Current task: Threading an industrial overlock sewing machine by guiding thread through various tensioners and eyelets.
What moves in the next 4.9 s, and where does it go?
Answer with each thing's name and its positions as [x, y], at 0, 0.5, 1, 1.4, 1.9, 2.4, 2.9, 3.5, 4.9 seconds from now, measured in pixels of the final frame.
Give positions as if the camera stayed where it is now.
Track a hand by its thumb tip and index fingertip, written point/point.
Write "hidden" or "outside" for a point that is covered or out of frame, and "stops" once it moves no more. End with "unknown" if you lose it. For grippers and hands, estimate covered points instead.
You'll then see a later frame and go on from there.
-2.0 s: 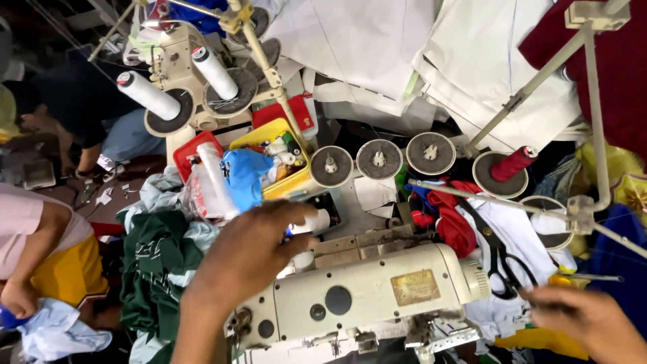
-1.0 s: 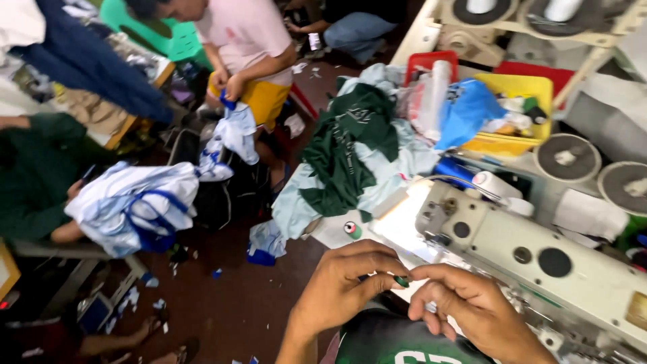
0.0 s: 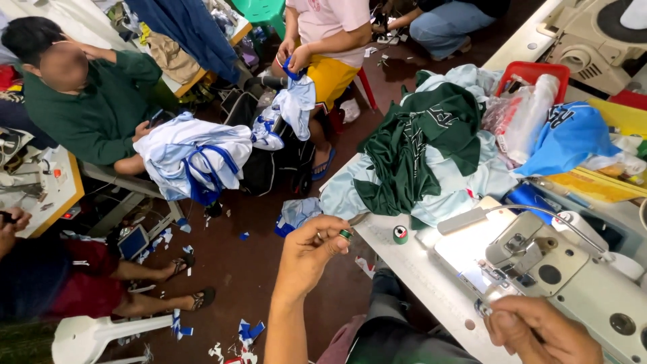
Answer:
small green thread bobbin: [346, 235] [402, 266] [414, 270] [439, 262] [452, 272] [478, 235] [485, 256] [488, 276] [408, 258]
left hand: [348, 240]/[348, 227] [402, 265]/[405, 260] [419, 277]/[408, 269] [438, 269]/[443, 254] [454, 284]/[455, 272] [481, 262]/[490, 253] [488, 276]/[492, 263] [484, 282]/[492, 266] [412, 269]/[409, 256]
right hand: [493, 314]/[484, 306] [389, 309]/[405, 247] [432, 276]/[424, 277] [434, 286]/[428, 281] [464, 288]/[459, 286] [491, 283]/[483, 280] [493, 278]/[491, 281] [501, 261]/[496, 260] [466, 310]/[458, 299]

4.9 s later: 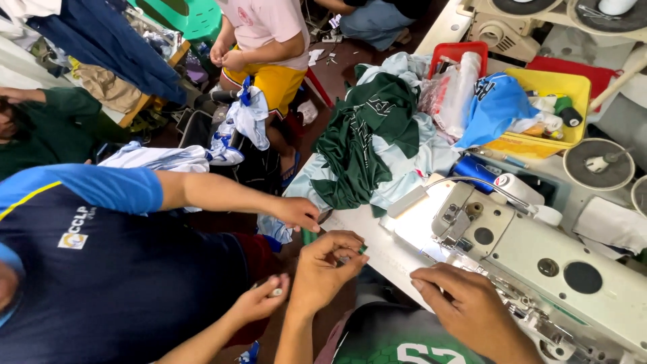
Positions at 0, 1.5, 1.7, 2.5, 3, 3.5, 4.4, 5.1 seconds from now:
small green thread bobbin: [362, 249] outside outside outside outside outside stops
left hand: [366, 259]/[360, 247] [614, 338]/[636, 321] [625, 313]/[642, 308] unknown
right hand: [419, 288]/[412, 278] outside outside outside outside outside outside outside

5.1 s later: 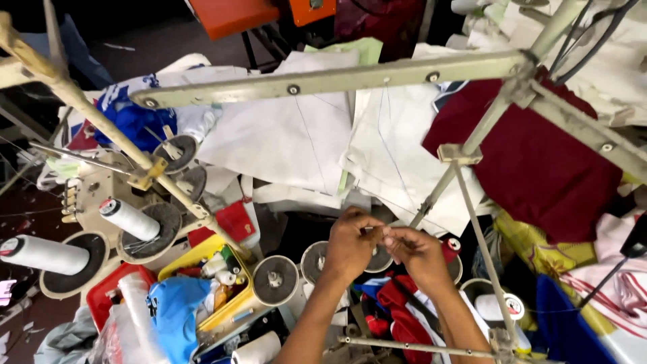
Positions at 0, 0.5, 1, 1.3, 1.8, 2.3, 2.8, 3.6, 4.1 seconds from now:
thin thread strand: [384, 231] [396, 207] [400, 172] [396, 183] [382, 206] [375, 214] [379, 218] [400, 245] [388, 229]
left hand: [383, 228]/[382, 227] [371, 150]/[379, 141] [381, 102]/[397, 100] [390, 137]/[392, 133] [338, 140]/[334, 115] [355, 212]/[353, 202] [357, 217]/[358, 204] [407, 254]/[400, 257] [382, 221]/[368, 178]
right hand: [386, 239]/[383, 235] [395, 214]/[391, 212] [399, 231]/[395, 227] [399, 232]/[395, 228] [398, 240]/[394, 236] [399, 249]/[394, 245] [400, 250]/[396, 246] [408, 257]/[396, 246] [405, 249]/[400, 243]

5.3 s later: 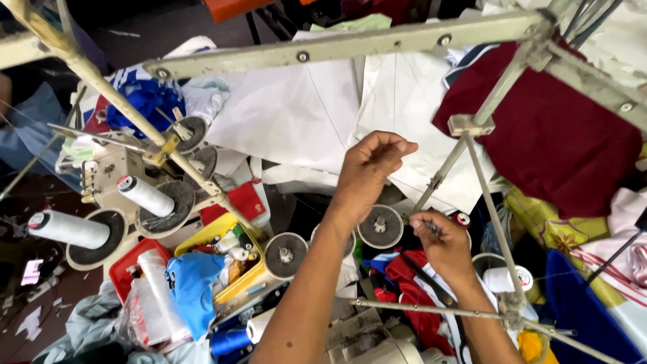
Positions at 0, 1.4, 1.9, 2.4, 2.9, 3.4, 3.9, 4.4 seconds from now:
thin thread strand: [412, 177] [389, 182] [387, 183] [400, 181] [401, 185] [398, 182] [402, 187] [404, 188]
left hand: [407, 144]/[407, 142] [395, 186]/[386, 173] [397, 189]/[387, 175] [394, 176]/[385, 170] [397, 176]/[388, 172] [400, 175]/[391, 170] [389, 171]/[389, 171] [405, 184]/[385, 166]
right hand: [415, 221]/[409, 218] [397, 179]/[393, 181] [394, 176]/[389, 177] [384, 198]/[409, 177] [399, 189]/[401, 185] [398, 187]/[396, 183] [407, 189]/[401, 190] [407, 192]/[393, 204]

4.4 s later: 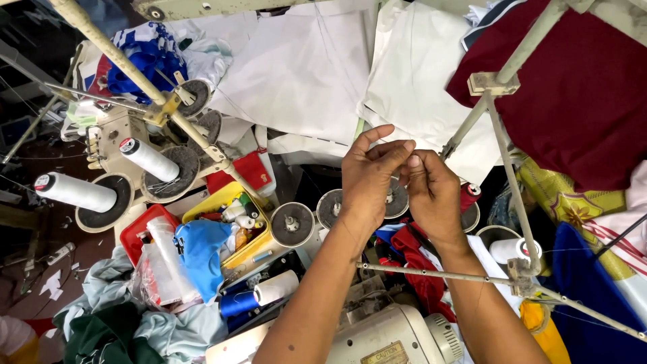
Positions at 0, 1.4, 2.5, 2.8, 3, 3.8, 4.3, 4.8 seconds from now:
thin thread strand: [412, 151] [395, 147] [382, 136] [386, 130] [389, 131] [394, 133] [399, 153] [399, 153]
left hand: [413, 146]/[393, 128] [390, 146]/[376, 115] [375, 146]/[379, 134] [383, 144]/[379, 139] [383, 140]/[382, 140] [386, 140]/[385, 142] [390, 150]/[391, 145] [402, 156]/[403, 149]
right hand: [416, 155]/[400, 168] [398, 155]/[394, 154] [387, 148]/[378, 148] [394, 146]/[390, 149] [396, 143]/[393, 144] [397, 139]/[399, 132] [406, 167]/[406, 167] [402, 156]/[400, 160]

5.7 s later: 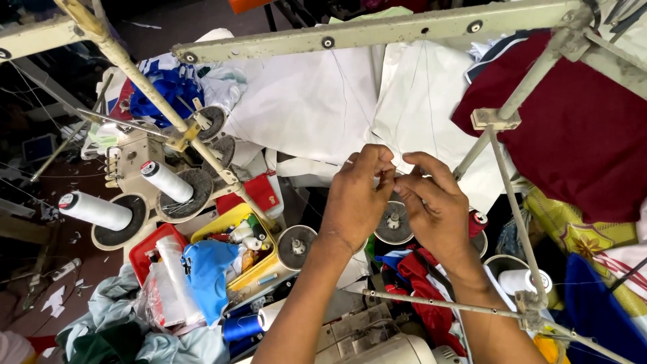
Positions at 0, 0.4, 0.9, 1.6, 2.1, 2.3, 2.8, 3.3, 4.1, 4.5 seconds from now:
large black scissors: hidden hidden hidden hidden hidden hidden [462, 308] [460, 300] [457, 301] [451, 282]
thin thread strand: [395, 174] [396, 165] [400, 161] [398, 163] [392, 167] [389, 167] [394, 173] [406, 167] [408, 174] [410, 184]
left hand: [388, 178]/[389, 162] [387, 171]/[392, 160] [391, 167]/[392, 172] [391, 167]/[393, 166] [381, 178]/[380, 171] [376, 177]/[374, 172] [378, 176]/[376, 174] [389, 173]/[391, 176] [394, 183]/[396, 183] [402, 188]/[401, 190]
right hand: [397, 179]/[394, 182] [405, 169]/[397, 172] [407, 162]/[403, 162] [408, 162]/[396, 168] [404, 164]/[396, 170] [406, 164]/[398, 170] [444, 219]/[439, 209] [478, 344]/[475, 331] outside/[469, 319] [482, 346]/[465, 298]

